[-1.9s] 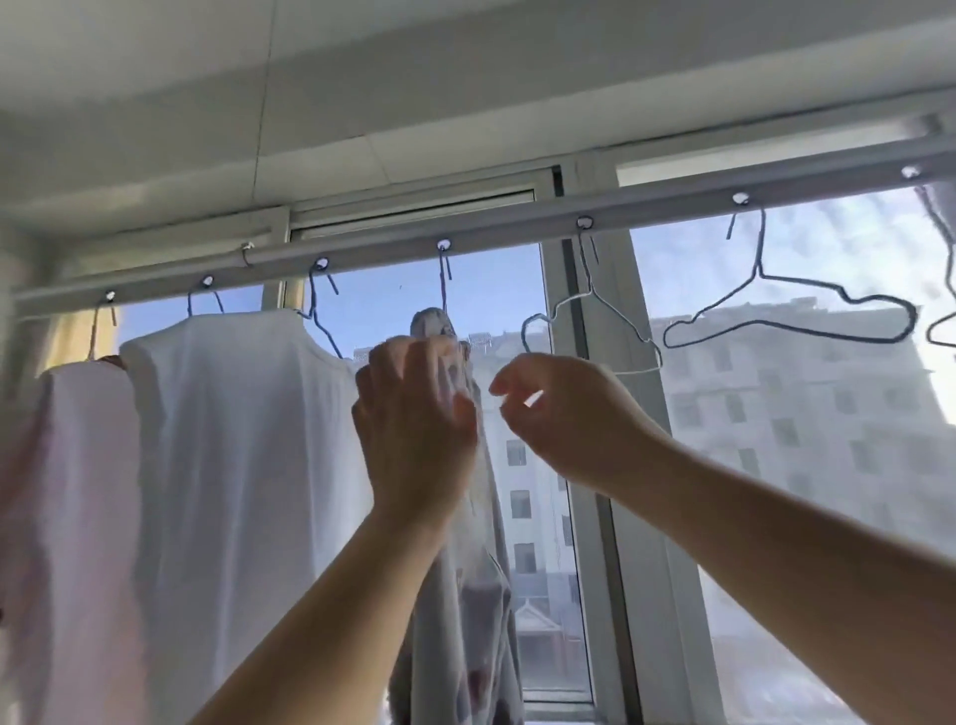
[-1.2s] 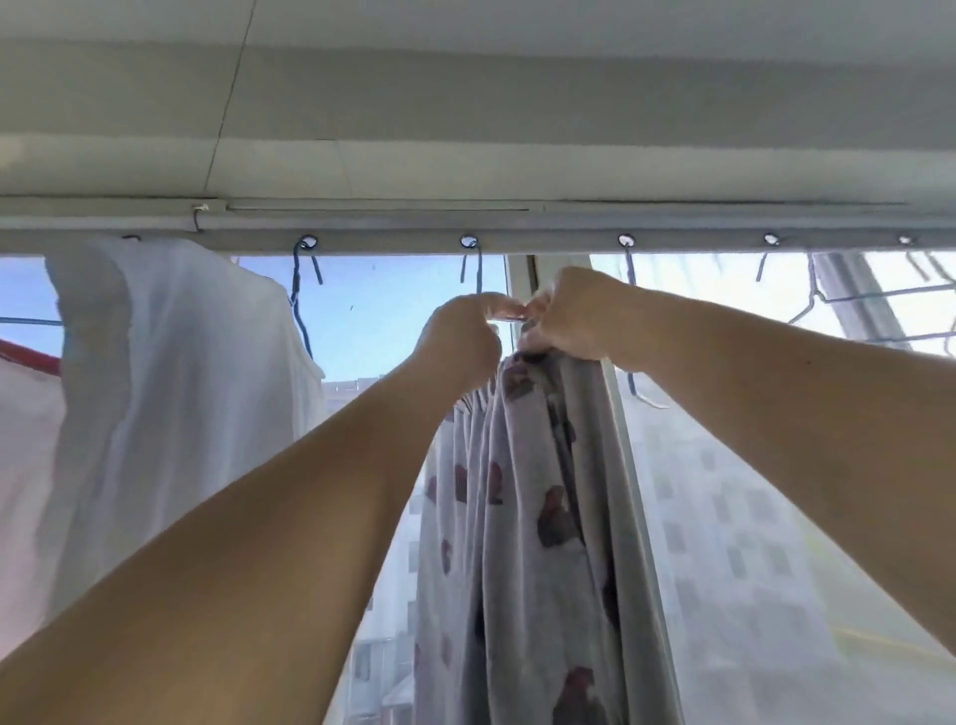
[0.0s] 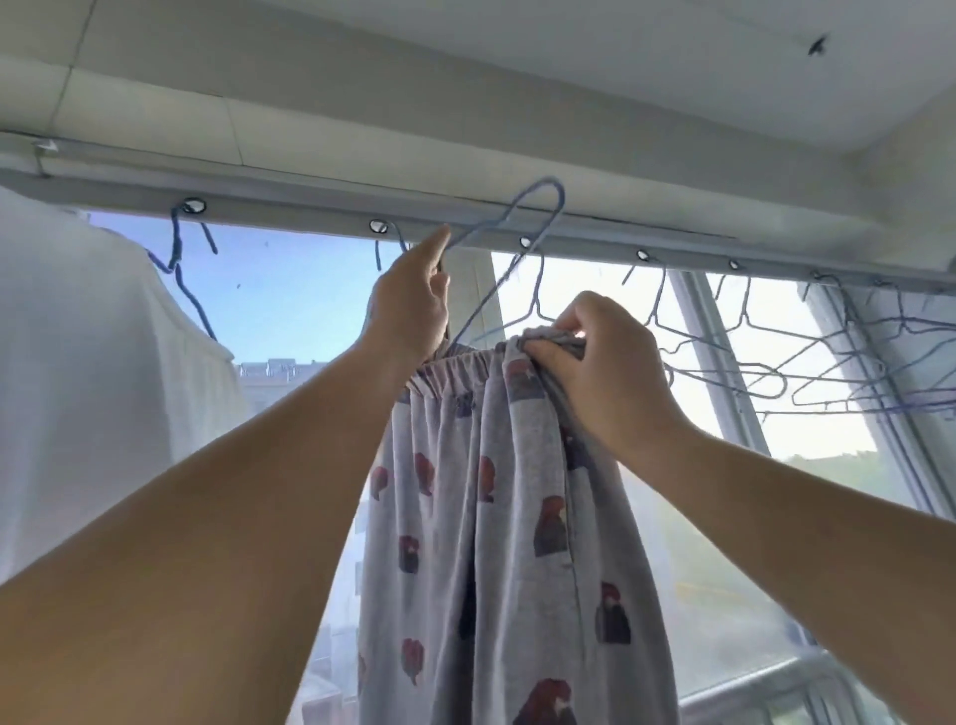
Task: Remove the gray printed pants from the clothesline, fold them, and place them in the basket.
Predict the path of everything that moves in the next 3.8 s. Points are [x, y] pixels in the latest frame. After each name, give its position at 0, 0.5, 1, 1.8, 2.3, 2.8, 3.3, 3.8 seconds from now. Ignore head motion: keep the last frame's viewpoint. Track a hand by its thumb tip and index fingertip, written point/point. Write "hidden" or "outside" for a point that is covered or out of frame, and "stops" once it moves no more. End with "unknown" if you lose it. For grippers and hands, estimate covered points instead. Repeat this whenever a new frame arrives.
gray printed pants: [508, 538] outside outside outside outside outside outside outside
light blue wire hanger: [485, 269] [316, 373] hidden hidden hidden hidden hidden hidden
left hand: [441, 267]/[444, 225] [411, 521]/[421, 504] outside outside outside outside outside outside
right hand: [523, 334]/[553, 332] [460, 531]/[475, 519] outside outside outside outside outside outside

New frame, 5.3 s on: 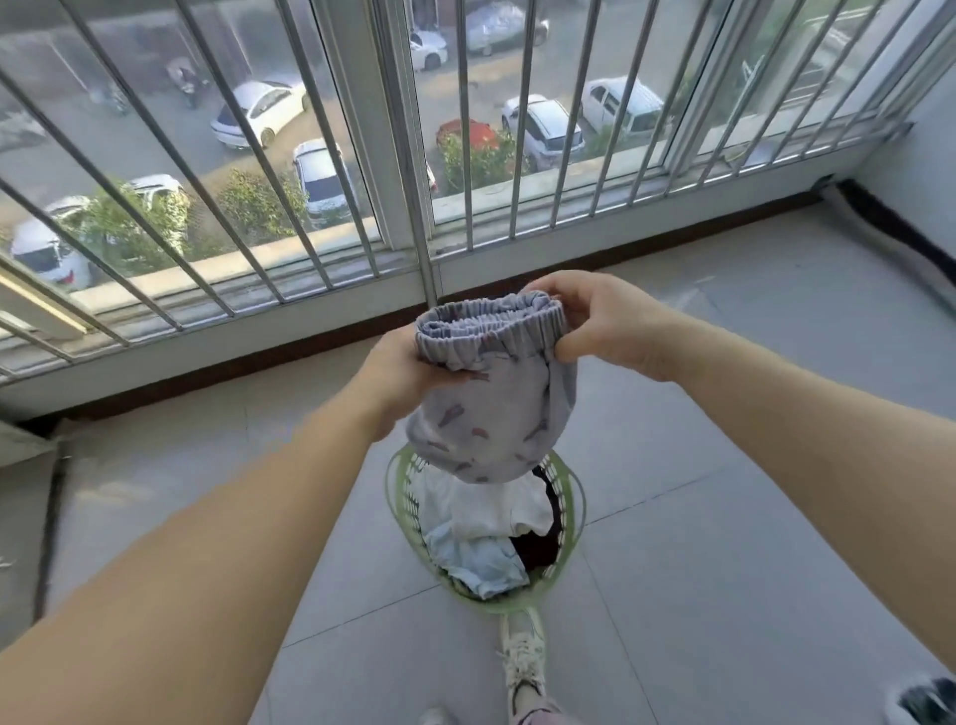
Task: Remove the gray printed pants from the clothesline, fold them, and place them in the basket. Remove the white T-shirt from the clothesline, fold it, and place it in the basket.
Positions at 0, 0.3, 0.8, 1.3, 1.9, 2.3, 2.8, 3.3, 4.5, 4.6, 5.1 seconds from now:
gray printed pants: [490, 392] [485, 512] [473, 530] [478, 496] [483, 515] [483, 515] hidden hidden hidden hidden hidden
left hand: [485, 374]/[478, 320] [473, 531]/[479, 488] [467, 544]/[466, 502] [460, 477]/[446, 447] [462, 472]/[455, 441] [415, 376]/[405, 342] outside unknown
right hand: [558, 356]/[514, 309] [540, 518]/[502, 479] [513, 526]/[486, 498] [507, 463]/[503, 442] [496, 453]/[484, 439] [442, 380]/[421, 361] outside unknown

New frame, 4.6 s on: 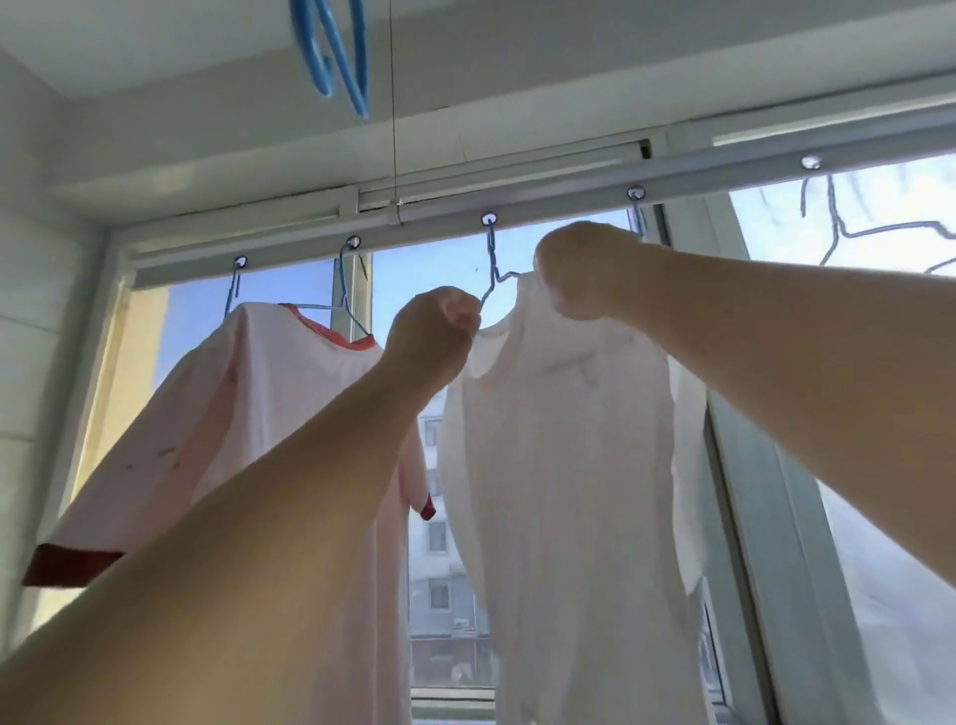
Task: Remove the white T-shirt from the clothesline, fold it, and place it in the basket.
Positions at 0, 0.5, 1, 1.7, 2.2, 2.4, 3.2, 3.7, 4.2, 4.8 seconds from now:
white T-shirt: [583, 493] [590, 472] [585, 479] [571, 512] [578, 526] [590, 534] [557, 524] [597, 573] outside outside
dark blue hanger with small hooks: [493, 287] [485, 269] [527, 272] [529, 291] [575, 301] [575, 290] [490, 252] [534, 276] [534, 276] hidden
left hand: [472, 307]/[478, 300] [542, 264]/[561, 240] [546, 277]/[563, 261] [544, 287]/[529, 282] [463, 327]/[461, 292] [449, 391]/[446, 365] [469, 310]/[477, 326] [476, 362]/[492, 385] [470, 569]/[473, 597] outside
right hand: [585, 282]/[577, 293] [623, 267]/[603, 274] [709, 303]/[694, 302] [671, 389]/[699, 417] [636, 364]/[655, 409] [626, 373]/[635, 410] [619, 406]/[614, 424] [608, 427]/[611, 451] [706, 617]/[699, 634] outside

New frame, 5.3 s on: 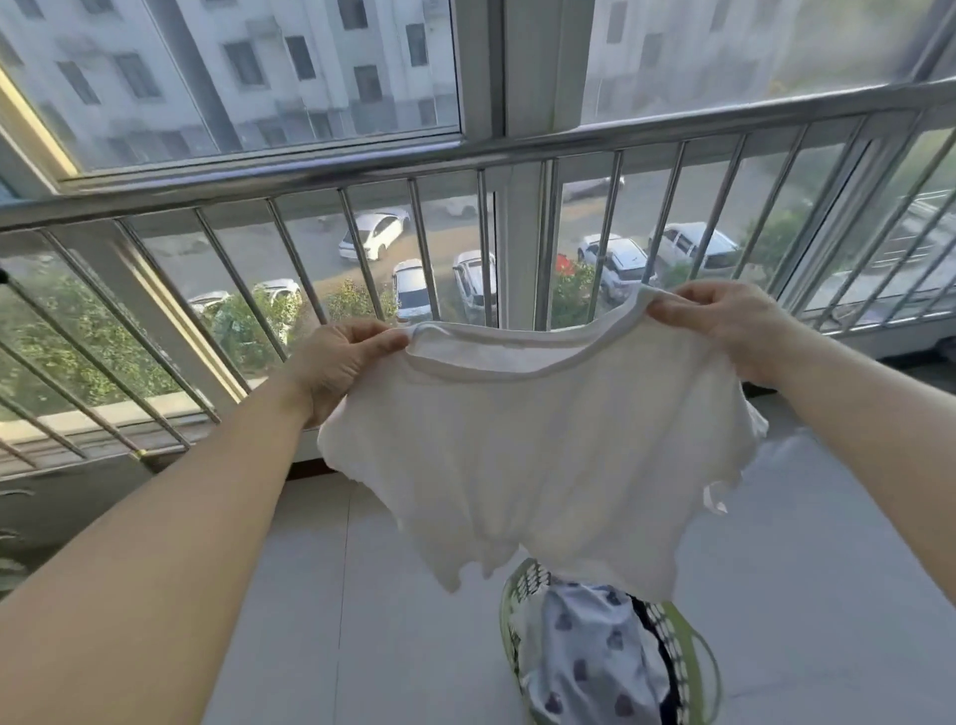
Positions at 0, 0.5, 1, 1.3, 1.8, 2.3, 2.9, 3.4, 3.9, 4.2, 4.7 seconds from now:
white T-shirt: [545, 448] [614, 479] [636, 530] [646, 524] [644, 506] [650, 504] [674, 534] [684, 542] [700, 542] [692, 534] [676, 514]
left hand: [411, 339]/[412, 347] [547, 394]/[556, 402] [588, 430]/[592, 426] [601, 434]/[598, 426] [508, 393]/[500, 410] [501, 414]/[495, 440] [615, 416]/[632, 428] [607, 462]/[584, 398] [631, 430]/[630, 437] [614, 447]/[605, 440] [602, 462]/[596, 459]
right hand: [642, 305]/[648, 317] [583, 414]/[578, 394] [582, 443]/[592, 448] [601, 434]/[613, 441] [676, 451]/[707, 457] [700, 396]/[756, 426] [615, 412]/[596, 457] [641, 445]/[635, 463] [715, 482]/[723, 479] [713, 443]/[717, 449] [738, 441]/[716, 449]

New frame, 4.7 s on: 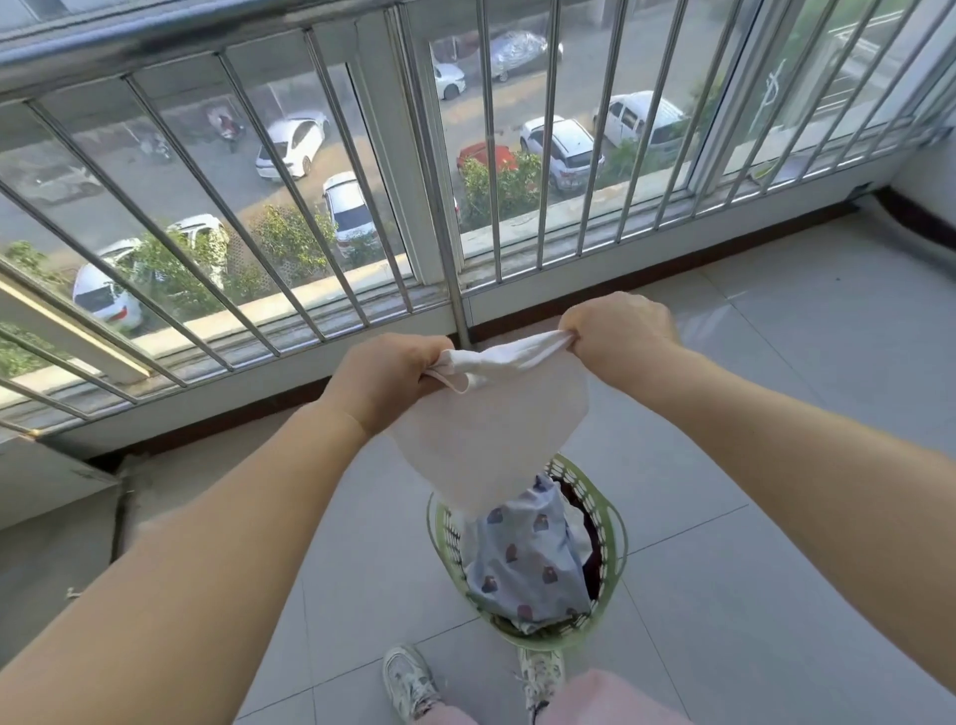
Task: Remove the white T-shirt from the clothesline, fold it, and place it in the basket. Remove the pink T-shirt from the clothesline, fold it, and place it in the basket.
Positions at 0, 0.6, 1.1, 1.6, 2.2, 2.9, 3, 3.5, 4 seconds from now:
white T-shirt: [493, 419] [498, 441] [502, 558] [519, 531] [525, 527] [516, 518] [516, 518] hidden hidden
left hand: [446, 372]/[441, 369] [461, 397]/[456, 400] [457, 577]/[461, 573] [477, 495]/[480, 494] [492, 503]/[500, 474] [461, 439]/[459, 410] [438, 406]/[435, 372] [50, 141]/[26, 68] unknown
right hand: [587, 326]/[570, 338] [606, 368]/[601, 389] [589, 585]/[584, 593] [574, 500]/[572, 505] [553, 493]/[546, 485] [489, 424]/[484, 421] [465, 387]/[463, 387] [123, 175]/[109, 160] unknown

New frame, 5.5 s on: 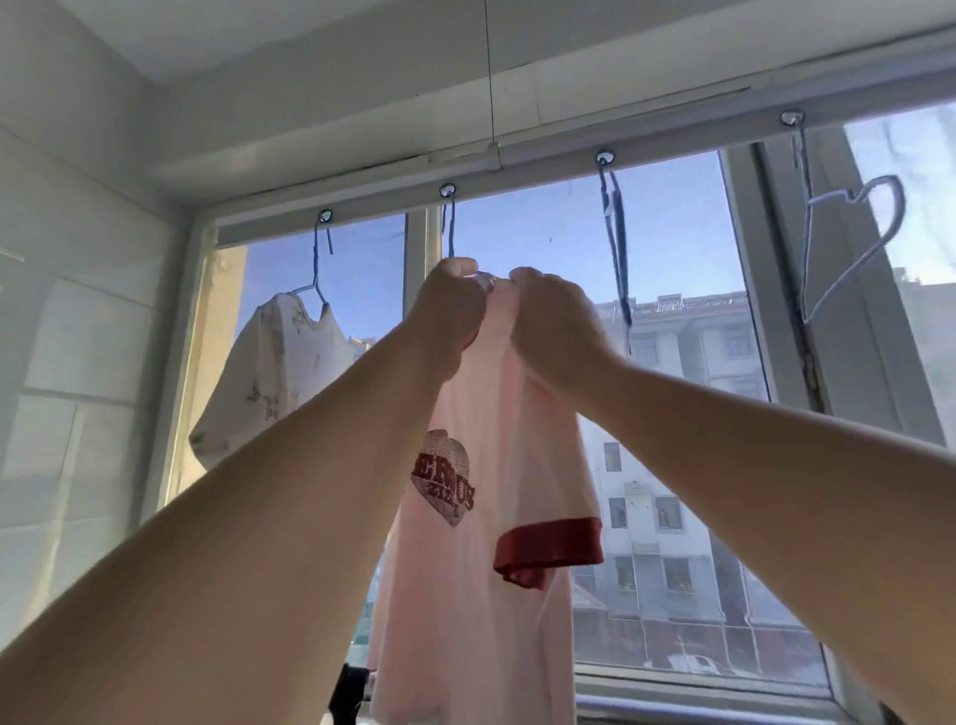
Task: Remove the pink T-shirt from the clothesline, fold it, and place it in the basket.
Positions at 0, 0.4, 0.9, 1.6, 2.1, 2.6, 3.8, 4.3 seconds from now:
pink T-shirt with red trim: [485, 493] [501, 489] [499, 498] [530, 551] [547, 630] [574, 616] outside outside
thin blue wire hanger: [451, 251] [469, 236] [492, 256] [492, 256] [492, 256] [492, 256] hidden hidden
left hand: [492, 282]/[494, 282] [511, 271]/[511, 250] [550, 269]/[555, 261] [542, 331]/[556, 332] [571, 436]/[575, 422] [480, 389]/[472, 374] outside outside
right hand: [532, 297]/[513, 290] [537, 291]/[532, 293] [548, 281]/[538, 311] [538, 354]/[523, 353] [565, 451]/[585, 478] [613, 456]/[613, 476] [684, 676]/[735, 710] outside

